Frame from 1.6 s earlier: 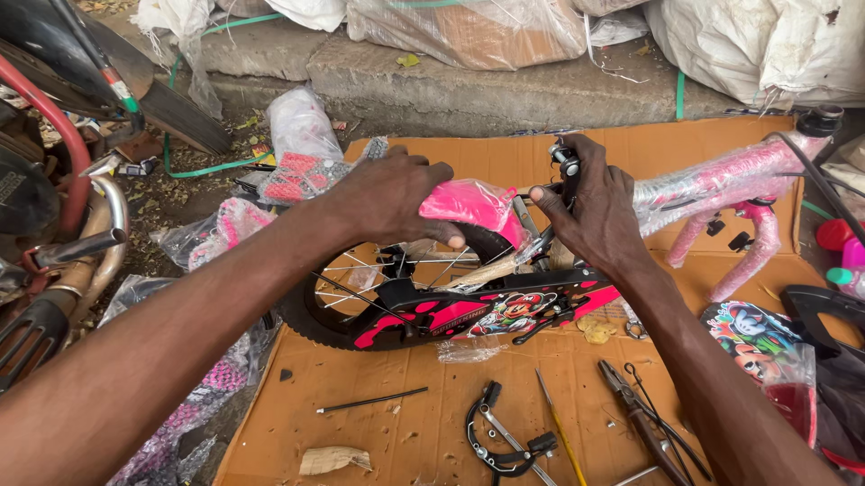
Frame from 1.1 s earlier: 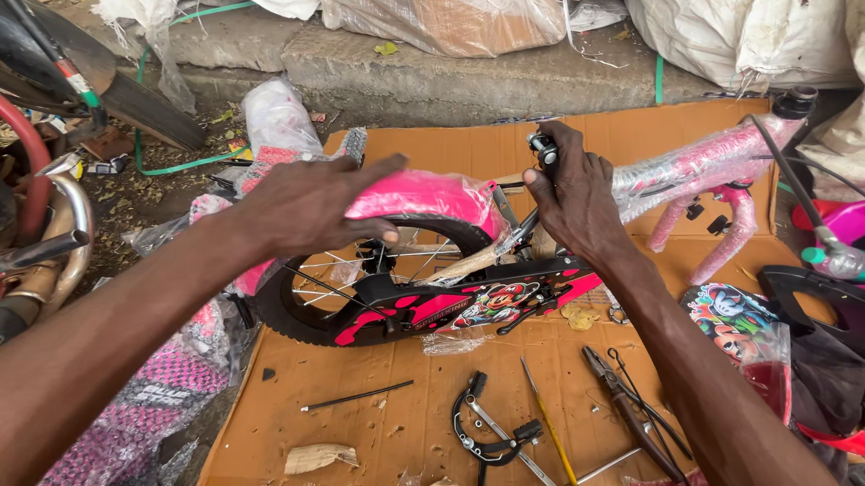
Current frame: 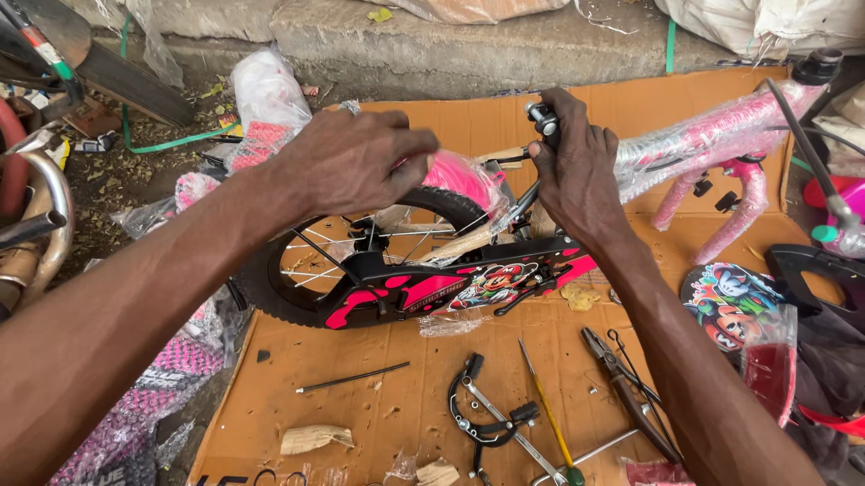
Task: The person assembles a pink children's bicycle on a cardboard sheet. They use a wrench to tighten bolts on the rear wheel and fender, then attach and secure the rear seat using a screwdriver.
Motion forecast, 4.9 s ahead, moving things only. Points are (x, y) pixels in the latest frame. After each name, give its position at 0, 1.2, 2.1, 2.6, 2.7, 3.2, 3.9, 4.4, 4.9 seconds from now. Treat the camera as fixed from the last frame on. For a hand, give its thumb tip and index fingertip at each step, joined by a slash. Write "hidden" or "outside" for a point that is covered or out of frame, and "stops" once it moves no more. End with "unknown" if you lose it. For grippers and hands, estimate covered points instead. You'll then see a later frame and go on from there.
pink children's bicycle: (534, 223) (519, 228) (524, 217) (521, 219) (520, 222) (522, 226) (505, 235) (506, 225) (516, 229)
pink plastic-wrapped fender: (399, 169) (389, 182) (387, 176) (384, 180) (382, 181) (368, 177) (306, 189) (291, 181) (308, 180)
black brake caliper: (480, 416) (480, 416) (528, 368) (540, 361) (534, 362) (515, 241) (488, 175) (475, 189) (468, 204)
left hand: (423, 165)/(423, 151) (408, 209)/(428, 152) (408, 208)/(426, 150) (407, 213)/(425, 152) (408, 214)/(426, 152) (408, 212)/(386, 163) (403, 213)/(395, 115) (408, 219)/(399, 147) (450, 266)/(435, 212)
right hand: (538, 150)/(551, 96) (482, 317)/(483, 296) (542, 350)/(535, 354) (546, 351)/(560, 341) (543, 356)/(558, 348) (549, 246)/(541, 246) (501, 170)/(504, 176) (480, 177)/(500, 184) (483, 173)/(502, 174)

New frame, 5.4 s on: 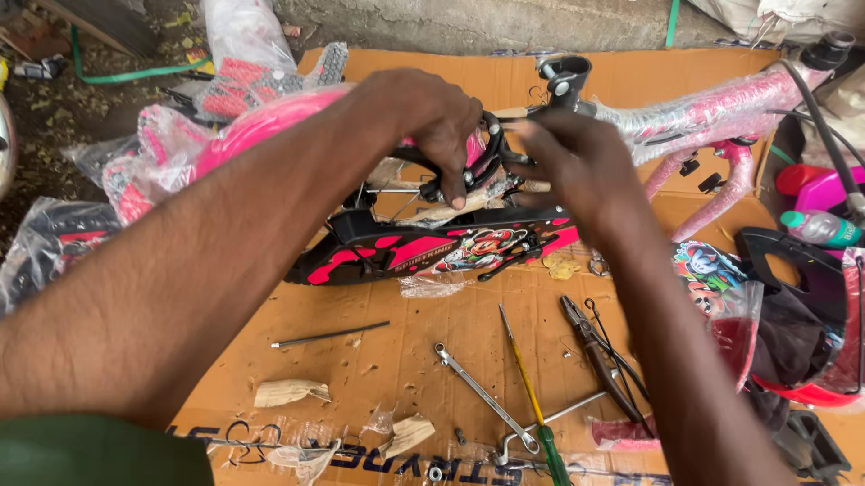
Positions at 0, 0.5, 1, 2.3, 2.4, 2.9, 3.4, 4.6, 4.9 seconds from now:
silver ring wrench: (487, 398) (485, 376) hidden hidden hidden hidden hidden hidden hidden
left hand: (449, 211)/(437, 157) (454, 214)/(426, 162) (458, 219)/(434, 157) (457, 215)/(435, 163) (458, 217)/(434, 163) (459, 217)/(444, 146) (457, 218)/(450, 141) stops
right hand: (533, 138)/(527, 145) (494, 389)/(490, 368) (462, 377)/(441, 358) (513, 159)/(506, 157) (516, 151)/(506, 155) (523, 177)/(526, 179) (520, 177)/(528, 179) (515, 183)/(525, 183) (517, 185)/(524, 185)

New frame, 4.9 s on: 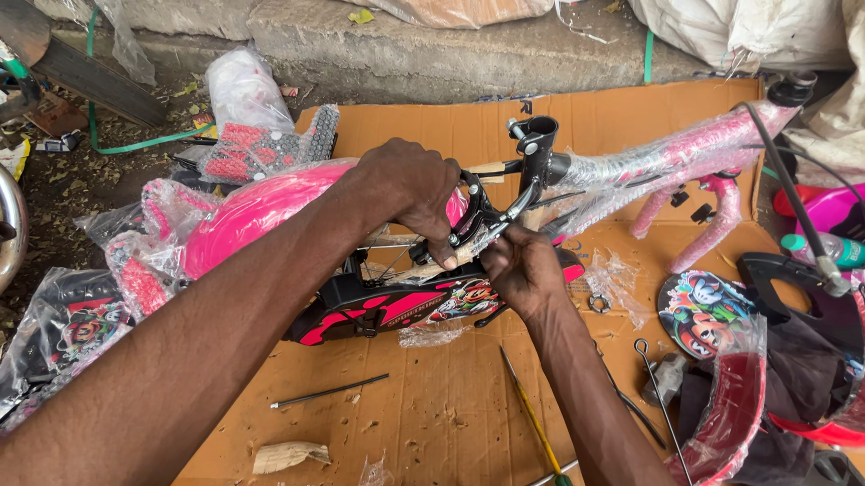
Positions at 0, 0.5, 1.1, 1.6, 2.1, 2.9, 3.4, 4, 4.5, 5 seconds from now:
pink plastic-wrapped fender: (308, 188) (288, 188) (304, 171) (301, 179) (299, 183) (309, 187) stops
left hand: (442, 271)/(428, 192) (428, 250)/(397, 193) (447, 241)/(422, 171) (446, 282)/(442, 188) (433, 274)/(440, 200) (426, 245)/(438, 197) (425, 259)/(437, 200) stops
right hand: (504, 230)/(511, 230) (491, 227)/(493, 206) (485, 237)/(488, 201) (480, 224)/(484, 200) (479, 218)/(481, 194) (497, 205)/(486, 195) (490, 205)/(485, 193) (487, 222)/(487, 196) stops

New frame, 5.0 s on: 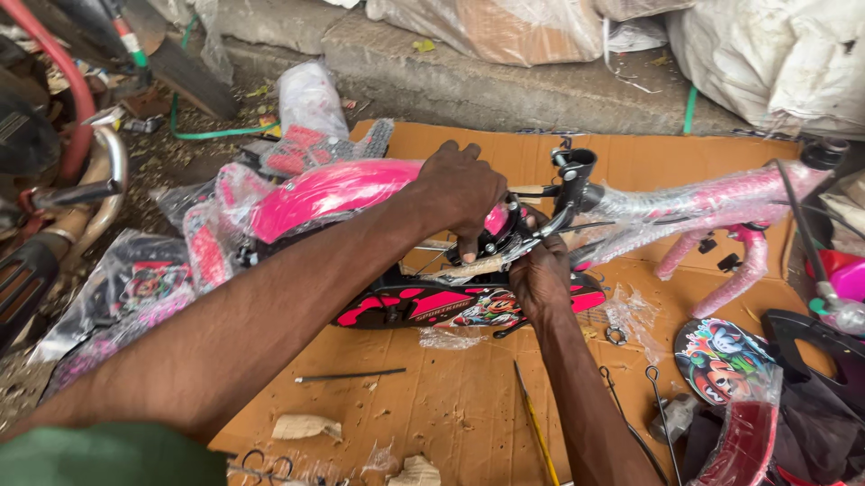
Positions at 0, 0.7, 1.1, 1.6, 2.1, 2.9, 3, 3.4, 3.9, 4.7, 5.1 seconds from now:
pink plastic-wrapped fender: (372, 182) (356, 174) (368, 171) (365, 173) (361, 176) (363, 180) (363, 179) (364, 172) (370, 169) (366, 180) (363, 184)
silver ring wrench: hidden hidden hidden hidden hidden hidden hidden outside outside (419, 452) (507, 322)
left hand: (464, 262)/(477, 210) (482, 255)/(477, 194) (480, 241)/(470, 184) (484, 246)/(517, 205) (467, 279)/(491, 202) (454, 267)/(491, 205) (453, 266)/(488, 208) (454, 262)/(489, 201) (456, 266)/(484, 209) (455, 269)/(487, 210) (446, 269)/(486, 206)
right hand: (522, 234)/(524, 209) (521, 234)/(521, 217) (518, 246)/(520, 212) (518, 236)/(524, 209) (519, 232)/(527, 210) (521, 229)/(526, 209) (522, 231)/(526, 210) (532, 227)/(528, 209) (500, 410)/(494, 396) (447, 469)/(442, 447) (510, 271)/(525, 253)

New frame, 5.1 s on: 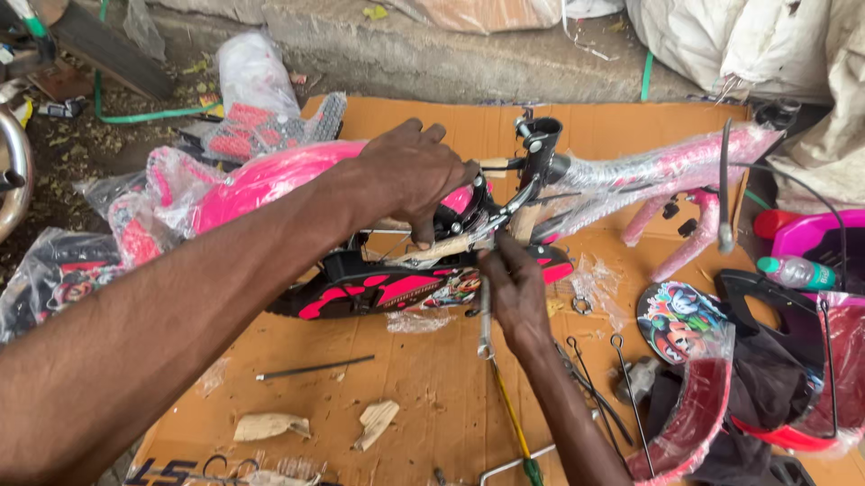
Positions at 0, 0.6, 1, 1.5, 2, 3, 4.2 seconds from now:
silver ring wrench: (485, 304) (458, 284) (535, 279) (558, 250) (486, 287) (455, 290) (510, 292)
right hand: (482, 249)/(495, 229) (469, 258)/(484, 231) (520, 249)/(514, 225) (537, 228)/(519, 219) (486, 261)/(490, 239) (468, 256)/(472, 234) (501, 246)/(497, 224)

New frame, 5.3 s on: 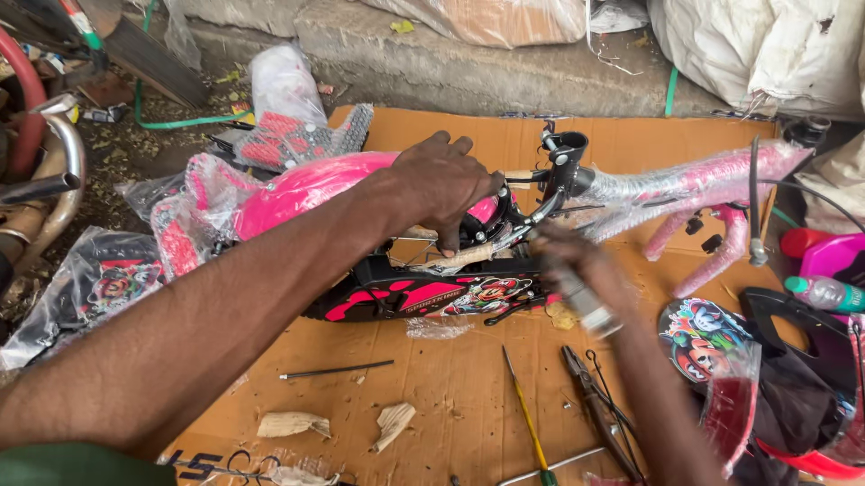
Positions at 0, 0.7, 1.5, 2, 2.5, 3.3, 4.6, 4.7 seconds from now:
silver ring wrench: (574, 288) (571, 287) (509, 298) (507, 295) (484, 298) (523, 302) (558, 290) (586, 254)
left hand: (443, 258)/(483, 190) (444, 253)/(485, 185) (439, 249)/(494, 176) (438, 254)/(489, 181) (440, 255)/(486, 189) stops
right hand: (543, 242)/(536, 223) (533, 237)/(526, 220) (509, 256)/(522, 233) (502, 264)/(521, 236) (491, 269)/(512, 240) (513, 273)/(524, 245) (534, 264)/(524, 231) (569, 247)/(554, 228)

